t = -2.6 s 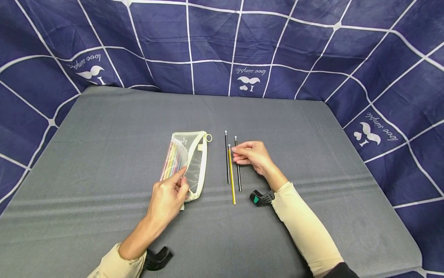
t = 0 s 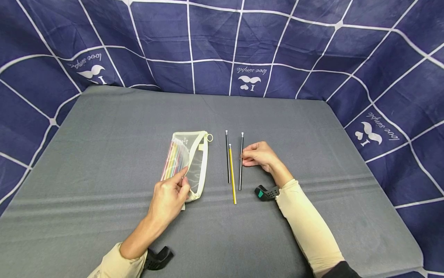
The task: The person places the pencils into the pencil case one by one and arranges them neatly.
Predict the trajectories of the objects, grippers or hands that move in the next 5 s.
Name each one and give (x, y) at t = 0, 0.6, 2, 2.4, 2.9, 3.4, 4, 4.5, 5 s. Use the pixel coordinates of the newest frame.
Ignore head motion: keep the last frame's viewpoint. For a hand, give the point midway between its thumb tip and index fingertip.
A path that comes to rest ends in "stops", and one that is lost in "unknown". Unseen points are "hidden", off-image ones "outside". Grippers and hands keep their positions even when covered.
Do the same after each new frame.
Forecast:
black pencil: (241, 161) (239, 158) (208, 160) (202, 164) hidden hidden hidden hidden hidden
right hand: (240, 156) (238, 153) (208, 155) (199, 160) (195, 164) (196, 163) (206, 160) (222, 158) (231, 163)

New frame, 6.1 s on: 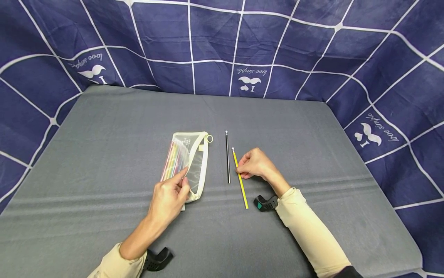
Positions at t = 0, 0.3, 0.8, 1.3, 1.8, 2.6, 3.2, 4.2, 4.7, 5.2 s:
yellow pencil: (240, 178) (241, 178) (242, 176) (242, 173) (238, 166) (226, 157) (209, 160) hidden hidden hidden
right hand: (235, 172) (238, 171) (238, 169) (239, 166) (237, 159) (228, 151) (210, 154) (195, 164) (195, 163) (202, 158)

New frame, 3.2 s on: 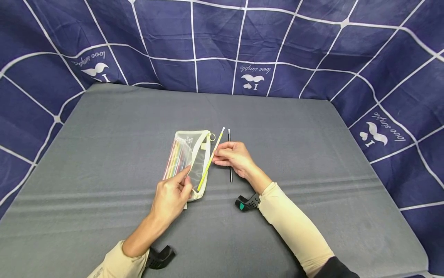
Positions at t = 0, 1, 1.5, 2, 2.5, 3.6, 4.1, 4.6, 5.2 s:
right hand: (212, 153) (197, 162) (198, 161) (204, 157) (223, 146) (227, 154) (228, 153) (226, 151) (224, 151)

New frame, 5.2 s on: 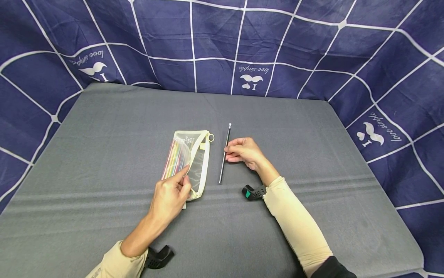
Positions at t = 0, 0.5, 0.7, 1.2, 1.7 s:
black pencil: (225, 154) (218, 155) (215, 155) (206, 162) (201, 164)
right hand: (223, 150) (217, 151) (214, 152) (204, 160) (198, 163)

